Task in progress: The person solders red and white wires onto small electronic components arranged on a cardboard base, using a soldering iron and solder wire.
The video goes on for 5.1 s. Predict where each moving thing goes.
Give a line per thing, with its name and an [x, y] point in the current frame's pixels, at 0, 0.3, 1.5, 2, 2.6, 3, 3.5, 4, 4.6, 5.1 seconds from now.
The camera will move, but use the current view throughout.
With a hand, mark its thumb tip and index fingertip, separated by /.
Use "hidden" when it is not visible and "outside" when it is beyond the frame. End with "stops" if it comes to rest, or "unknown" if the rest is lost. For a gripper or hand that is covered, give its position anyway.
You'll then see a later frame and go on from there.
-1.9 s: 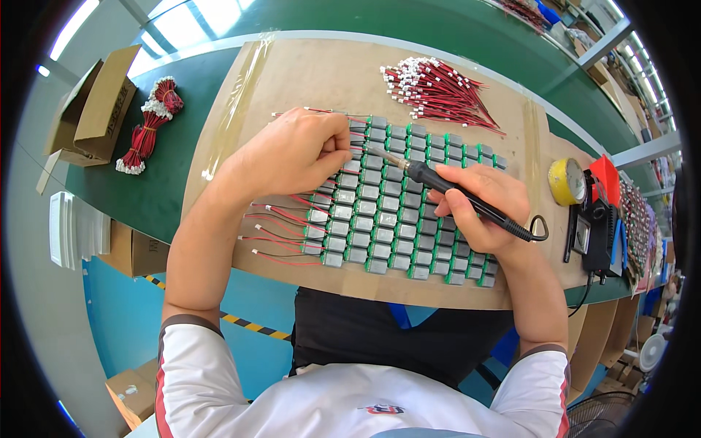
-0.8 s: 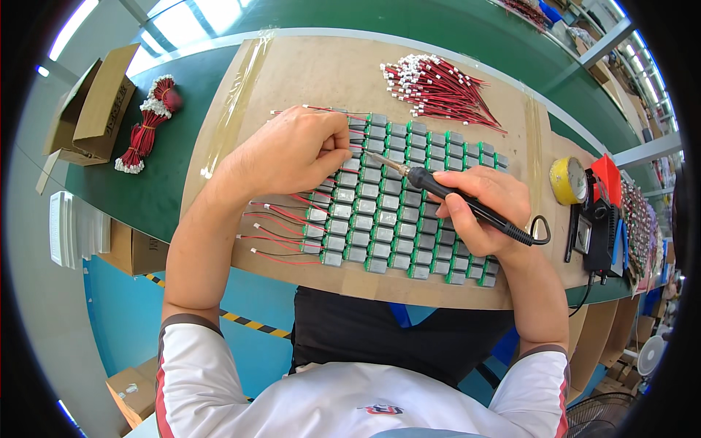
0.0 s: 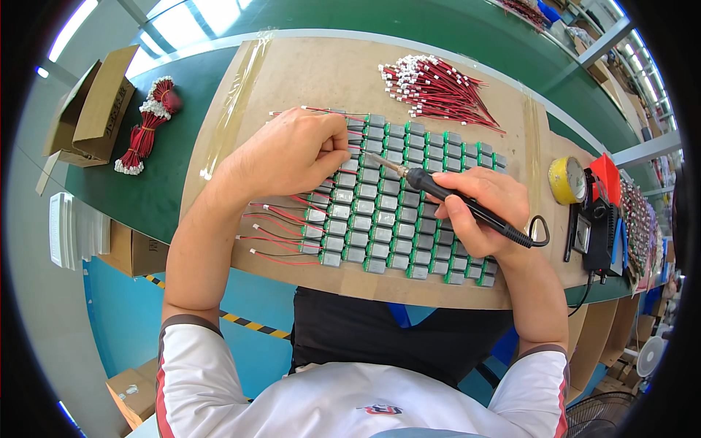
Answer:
black soldering iron: [442, 193] [444, 190] [444, 188] [444, 195] [442, 199] [441, 199] [440, 200] [496, 140] [490, 118] [490, 121]
left hand: [342, 153]/[328, 150] [342, 153]/[330, 150] [342, 157]/[336, 147] [336, 170]/[329, 159] [341, 164]/[329, 156] [340, 164]/[329, 156] [341, 165]/[328, 156] [335, 166]/[321, 159] [326, 161]/[315, 154] [325, 162]/[313, 156]
right hand: [449, 198]/[439, 177] [449, 197]/[440, 176] [436, 197]/[435, 167] [439, 201]/[436, 173] [440, 205]/[434, 181] [438, 204]/[432, 181] [439, 205]/[433, 180] [475, 139]/[481, 106] [475, 111]/[477, 97] [481, 112]/[479, 98]

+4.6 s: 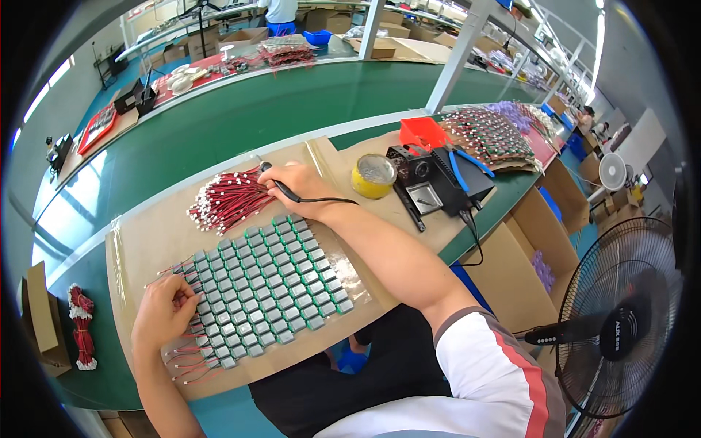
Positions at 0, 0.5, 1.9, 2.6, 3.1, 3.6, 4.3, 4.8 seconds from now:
black soldering iron: [282, 187] [282, 190] [251, 253] [245, 276] [261, 264] [262, 279] [262, 283] [261, 285]
left hand: [194, 301]/[184, 300] [193, 301]/[183, 302] [192, 292]/[184, 283] [217, 314]/[214, 309] [203, 304]/[196, 302] stops
right hand: [268, 191]/[262, 180] [271, 190]/[262, 181] [243, 280]/[223, 255] [238, 293]/[216, 277] [256, 275]/[236, 256] [265, 280]/[246, 273] stops

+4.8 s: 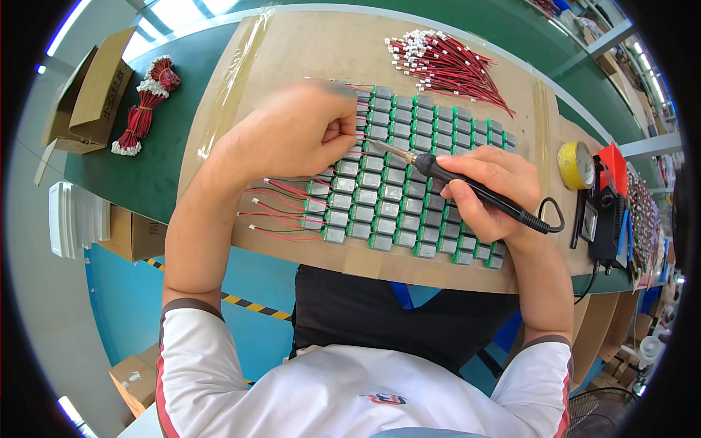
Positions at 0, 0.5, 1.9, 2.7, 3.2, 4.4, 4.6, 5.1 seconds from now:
left hand: [346, 140]/[336, 134] [347, 140]/[336, 134] [318, 139]/[315, 126] [343, 158]/[339, 146] [340, 148]/[332, 141] stops
right hand: [454, 182]/[444, 159] [453, 182]/[444, 159] [429, 177]/[433, 157] [453, 175]/[449, 151] [455, 184]/[445, 162] stops

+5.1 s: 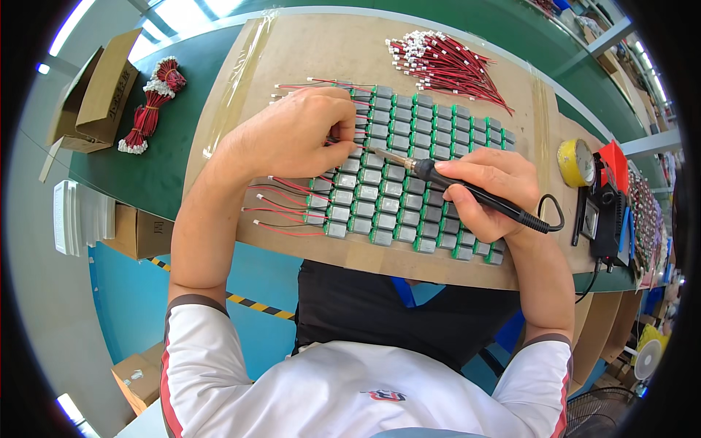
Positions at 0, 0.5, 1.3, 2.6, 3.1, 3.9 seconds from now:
black soldering iron: [450, 182] [461, 177] [532, 101] [537, 101] [463, 145] [471, 139]
red and black wire with white connector: hidden hidden hidden [500, 112] [395, 150] [397, 140]
left hand: [346, 148]/[332, 139] [347, 148]/[331, 139] [345, 148]/[331, 140] [344, 148]/[333, 139] [347, 139]/[348, 122] [366, 158]/[358, 150]
right hand: [455, 184]/[443, 163] [462, 176]/[453, 153] [504, 90]/[507, 73] [504, 98]/[512, 73] [432, 155]/[427, 129] [428, 155]/[434, 120]

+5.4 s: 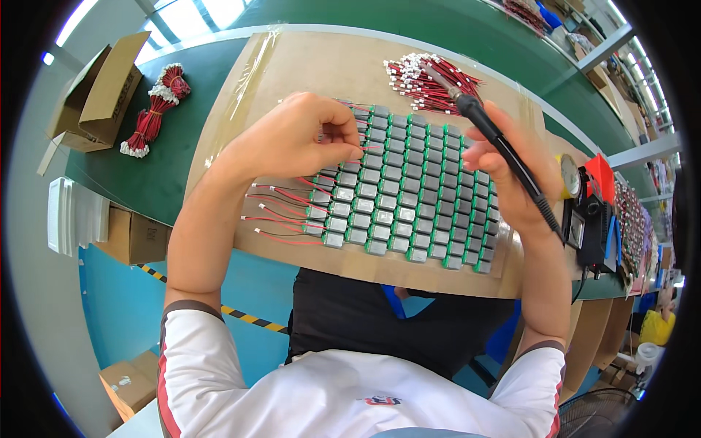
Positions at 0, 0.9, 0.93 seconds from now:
black soldering iron: [495, 138] [445, 204] [445, 204]
red and black wire with white connector: [368, 148] [354, 162] [354, 162]
left hand: [350, 153]/[344, 147] [334, 164]/[329, 156] [334, 164]/[329, 156]
right hand: [473, 159]/[481, 106] [440, 212]/[437, 185] [440, 212]/[437, 185]

